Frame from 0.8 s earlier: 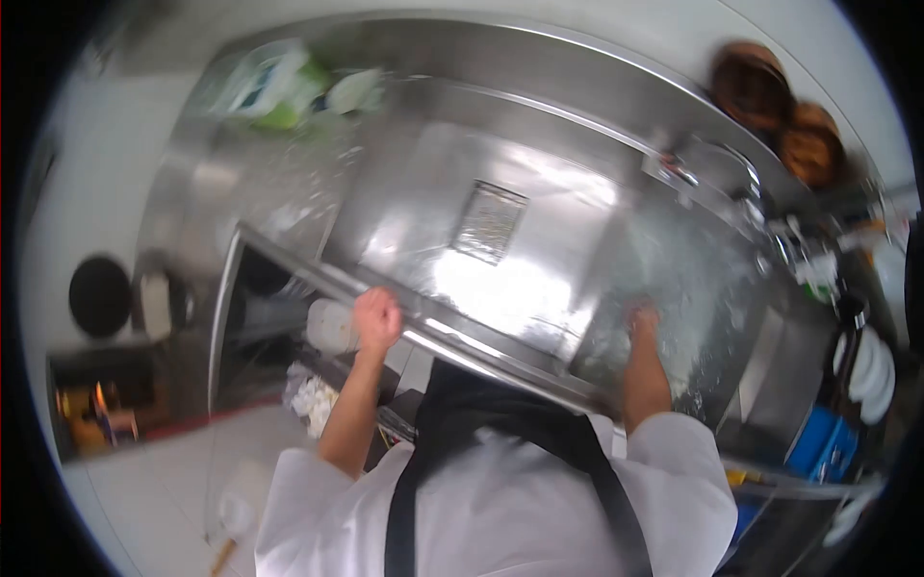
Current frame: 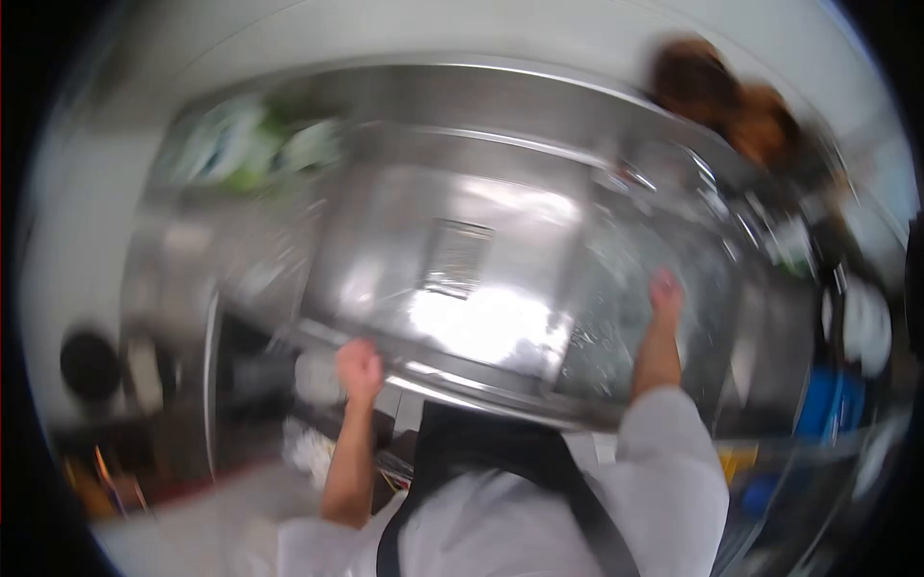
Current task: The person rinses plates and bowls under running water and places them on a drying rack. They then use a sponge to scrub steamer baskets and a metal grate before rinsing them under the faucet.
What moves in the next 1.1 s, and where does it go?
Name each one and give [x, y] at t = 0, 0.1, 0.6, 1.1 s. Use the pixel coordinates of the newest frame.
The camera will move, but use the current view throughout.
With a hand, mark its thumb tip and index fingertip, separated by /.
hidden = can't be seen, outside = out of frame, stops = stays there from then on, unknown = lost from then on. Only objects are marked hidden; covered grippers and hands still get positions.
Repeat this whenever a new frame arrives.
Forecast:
left hand: [372, 354]/[370, 349] [355, 345]/[355, 341] [352, 335]/[353, 332] [364, 336]/[366, 332]
right hand: [672, 278]/[666, 271] [690, 248]/[679, 235] [711, 236]/[697, 220] [719, 244]/[705, 232]

